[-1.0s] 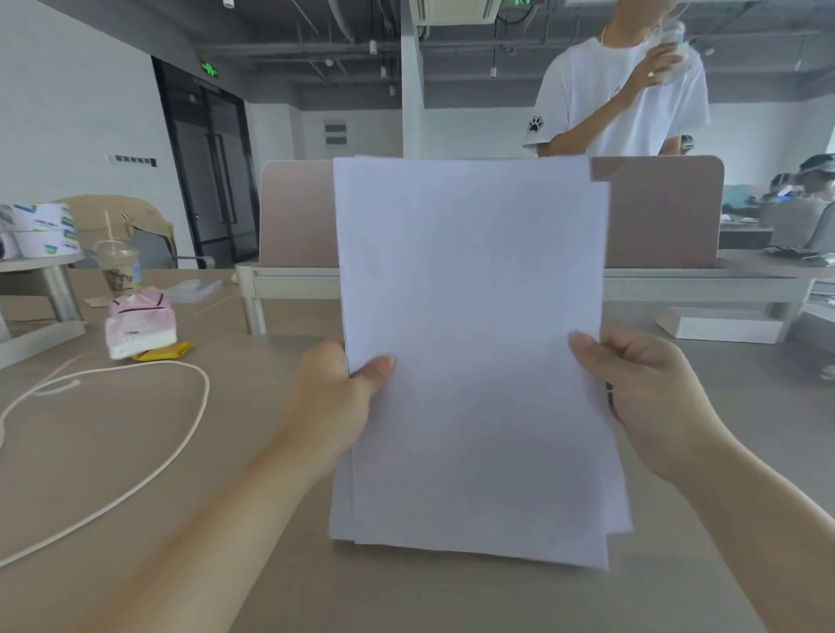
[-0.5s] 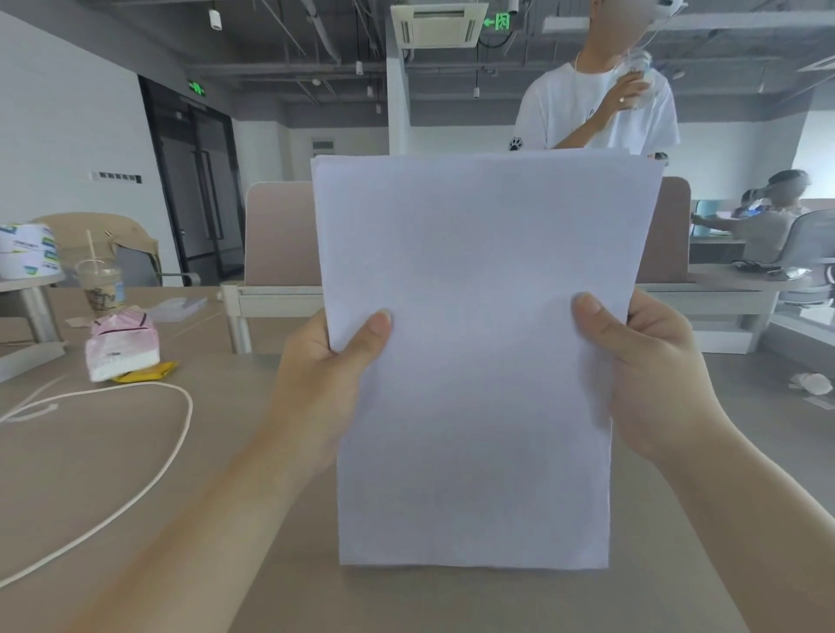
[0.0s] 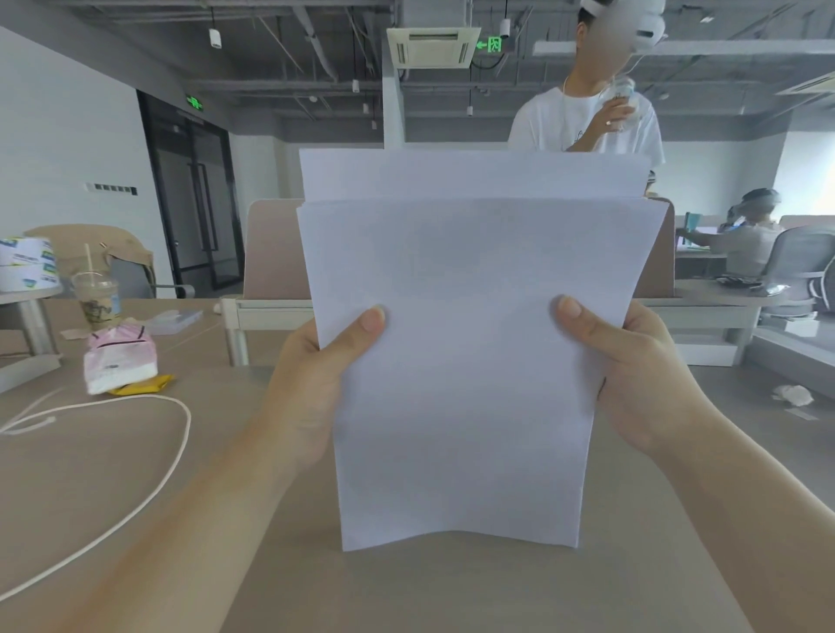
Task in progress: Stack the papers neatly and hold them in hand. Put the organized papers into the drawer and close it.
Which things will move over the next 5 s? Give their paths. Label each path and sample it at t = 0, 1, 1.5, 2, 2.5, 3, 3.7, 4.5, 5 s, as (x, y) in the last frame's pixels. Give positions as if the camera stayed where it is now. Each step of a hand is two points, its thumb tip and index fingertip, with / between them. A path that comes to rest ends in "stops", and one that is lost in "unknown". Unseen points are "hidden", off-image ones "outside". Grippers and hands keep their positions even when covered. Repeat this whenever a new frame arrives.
stack of white papers: (468, 355) (469, 368) (514, 354) (796, 516) hidden hidden outside outside outside
left hand: (384, 317)/(406, 314) (389, 323)/(397, 307) (417, 264)/(431, 293) (680, 367)/(661, 391) outside unknown
right hand: (561, 308)/(531, 304) (547, 322)/(524, 314) (583, 370)/(561, 357) outside unknown

